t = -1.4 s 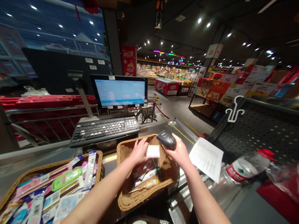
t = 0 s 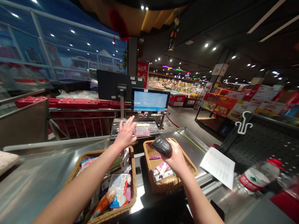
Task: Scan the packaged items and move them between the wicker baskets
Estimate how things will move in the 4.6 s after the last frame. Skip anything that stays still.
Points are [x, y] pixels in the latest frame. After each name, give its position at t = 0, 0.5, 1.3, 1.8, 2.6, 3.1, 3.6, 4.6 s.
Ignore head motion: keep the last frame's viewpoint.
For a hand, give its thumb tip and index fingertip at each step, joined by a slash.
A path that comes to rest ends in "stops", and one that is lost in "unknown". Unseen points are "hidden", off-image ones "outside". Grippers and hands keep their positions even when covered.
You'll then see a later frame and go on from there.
black barcode scanner: [162, 146] [156, 150] [140, 157] [138, 160] [173, 145] [186, 142] [185, 140] [184, 137]
clear pink-edged box with white contents: [143, 130] [135, 131] [114, 149] [115, 173] [117, 172] stops
slim white packet with blue end: [164, 169] [164, 169] [164, 169] [164, 169] [164, 169] hidden hidden [167, 143]
left hand: [135, 136]/[138, 125] [126, 139]/[129, 127] [105, 159]/[107, 146] [105, 181]/[111, 164] [151, 159]/[149, 152] [169, 169]/[168, 165] unknown
right hand: [163, 154]/[161, 145] [157, 158]/[156, 148] [142, 165]/[140, 155] [139, 169]/[138, 159] [172, 152]/[173, 141] [186, 148]/[186, 139] [185, 145]/[185, 137] [184, 143]/[184, 136]

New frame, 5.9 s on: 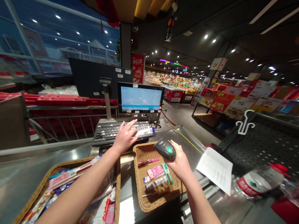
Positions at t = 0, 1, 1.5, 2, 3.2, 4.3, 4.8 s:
black barcode scanner: [165, 149] [137, 167] [111, 183] [110, 185] [183, 145] [184, 143] [182, 144]
slim white packet with blue end: [145, 132] [100, 151] [59, 185] [29, 217] [79, 192] stops
bright pink flat packet: [155, 172] hidden hidden hidden [157, 170] [157, 164] [156, 152]
left hand: [137, 135]/[137, 133] [98, 155]/[98, 151] [62, 186]/[62, 183] [56, 197]/[50, 200] [158, 176]/[157, 162] [158, 167]/[158, 157] [155, 156]/[156, 147]
right hand: [166, 157]/[164, 148] [139, 178]/[135, 165] [114, 196]/[109, 184] [112, 199]/[108, 185] [182, 153]/[184, 142] [184, 150]/[184, 139] [181, 151]/[182, 141]

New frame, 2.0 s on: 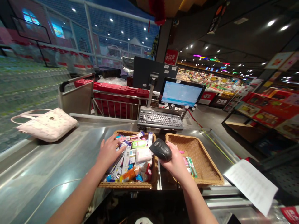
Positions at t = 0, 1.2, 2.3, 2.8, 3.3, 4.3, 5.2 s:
black barcode scanner: [161, 149] [221, 142] [222, 140] [219, 140] [216, 139] [205, 142] [184, 142]
slim white packet with blue end: [120, 149] [144, 145] [144, 145] [144, 145] hidden hidden hidden
bright pink flat packet: hidden [183, 160] [184, 154] [185, 144] [186, 131] [175, 123] [153, 127]
left hand: [125, 146]/[121, 147] [185, 163]/[184, 152] [186, 156]/[186, 148] [186, 145]/[188, 138] [186, 133]/[188, 125] [174, 127]/[176, 118] [151, 132]/[150, 123]
right hand: [162, 158]/[159, 149] [219, 148]/[222, 139] [221, 147]/[222, 137] [217, 146]/[219, 138] [216, 146]/[217, 137] [205, 148]/[205, 140] [185, 149]/[184, 139]

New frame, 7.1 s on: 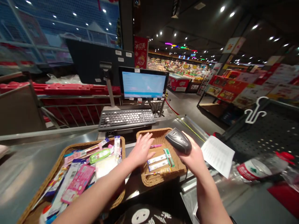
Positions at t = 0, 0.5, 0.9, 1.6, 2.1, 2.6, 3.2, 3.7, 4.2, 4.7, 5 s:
black barcode scanner: [178, 141] [188, 134] [187, 132] [188, 132] [188, 129] [181, 127] [173, 133] [162, 140] [145, 146] [127, 152] [122, 155]
slim white packet with blue end: [157, 159] [157, 159] [162, 157] [163, 149] [163, 133] [158, 117] [149, 116] [133, 119] [106, 134] [79, 146] [70, 162]
right hand: [175, 148]/[178, 135] [187, 140]/[189, 129] [187, 139]/[187, 129] [188, 139]/[187, 130] [186, 135]/[187, 126] [181, 133]/[182, 125] [174, 140]/[174, 131] [162, 148]/[162, 137] [145, 154]/[145, 142] [128, 161]/[126, 152] [122, 165]/[121, 152]

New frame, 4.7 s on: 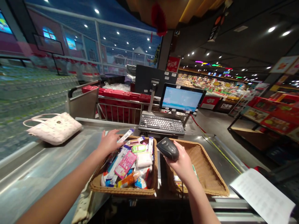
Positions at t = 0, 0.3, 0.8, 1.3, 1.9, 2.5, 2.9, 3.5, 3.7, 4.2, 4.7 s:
black barcode scanner: [168, 149] [163, 150] [170, 150] [216, 156] [225, 153] [223, 149] [224, 150] [223, 150] [223, 149] [219, 147] [207, 150]
slim white packet with blue end: [126, 136] [118, 146] stops
slim white packet with blue end: [182, 177] [182, 177] [182, 177] [182, 177] [182, 177] [185, 174] [186, 172] [189, 157] [190, 148] [188, 133] [181, 129]
left hand: [125, 141]/[119, 143] [118, 150]/[113, 150] [134, 141]/[133, 139] [185, 160]/[186, 155] [187, 174]/[189, 169] [186, 167]/[185, 167] [185, 169]/[186, 168] [189, 155]/[188, 153] [187, 146]/[187, 145] [185, 134]/[184, 132] [176, 130]/[176, 127]
right hand: [168, 157]/[166, 149] [163, 158]/[163, 148] [170, 158]/[171, 147] [212, 162]/[215, 153] [223, 160]/[225, 150] [223, 157]/[223, 146] [224, 158]/[224, 148] [223, 156]/[223, 148] [222, 155]/[223, 146] [217, 153]/[220, 144] [206, 156]/[207, 146]

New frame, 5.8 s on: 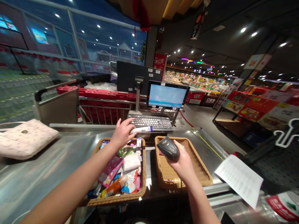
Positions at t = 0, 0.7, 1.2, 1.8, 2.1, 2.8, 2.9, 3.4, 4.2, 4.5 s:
black barcode scanner: [169, 149] [156, 150] [156, 152] [186, 150] [200, 151] [211, 144] [211, 143] [209, 141] [207, 141] [207, 140]
slim white packet with blue end: [143, 129] [121, 144] [120, 144] [113, 146] stops
left hand: [135, 133]/[135, 130] [115, 147]/[114, 146] [112, 147]/[113, 147] [150, 147]/[151, 143] [165, 151]/[165, 149] [179, 162]/[183, 161] [178, 162]/[184, 161] [177, 165]/[182, 163] [178, 163]/[183, 161] [177, 165]/[184, 160]
right hand: [169, 156]/[169, 145] [156, 157]/[156, 146] [156, 160]/[156, 148] [185, 158]/[187, 147] [199, 157]/[200, 148] [209, 150]/[211, 141] [209, 149]/[211, 140] [208, 147]/[209, 138] [207, 147]/[207, 139] [206, 147]/[206, 139]

